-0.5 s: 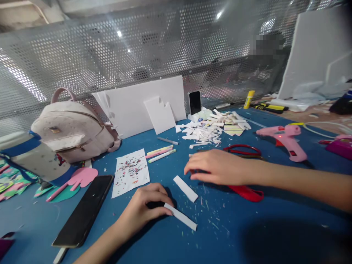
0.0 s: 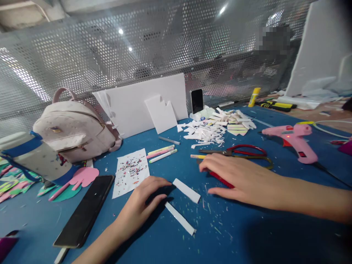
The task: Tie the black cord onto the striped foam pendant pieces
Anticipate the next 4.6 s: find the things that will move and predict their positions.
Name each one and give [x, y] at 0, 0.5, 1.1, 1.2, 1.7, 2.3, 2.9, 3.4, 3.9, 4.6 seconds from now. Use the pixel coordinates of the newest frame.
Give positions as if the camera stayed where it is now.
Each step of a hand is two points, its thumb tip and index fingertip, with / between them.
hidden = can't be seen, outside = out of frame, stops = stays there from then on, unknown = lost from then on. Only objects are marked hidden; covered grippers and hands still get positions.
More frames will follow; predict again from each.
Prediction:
red utility knife: [221, 179] [228, 170] [210, 171] [205, 168] [207, 168] [206, 175] [204, 172] [205, 175] [224, 172] [222, 194]
wide white foam strip: [186, 191] [189, 193] [192, 195] [192, 195] [194, 196] [195, 198] [194, 196] [192, 195] [198, 195] [195, 197]
left hand: [166, 194]/[174, 185] [175, 182]/[183, 181] [195, 227]/[191, 196] [196, 232]/[192, 195] [188, 219]/[194, 201] [183, 228]/[190, 204] [189, 226]/[197, 203] [233, 233]/[233, 213] outside/[211, 211] [198, 234]/[192, 198]
right hand: [208, 193]/[202, 175] [236, 179]/[215, 159] [218, 196]/[195, 169] [218, 201]/[190, 166] [197, 178]/[189, 170] [202, 196]/[192, 184] [198, 189]/[189, 177] [197, 188]/[190, 180] [205, 179]/[204, 177] [212, 200]/[202, 193]

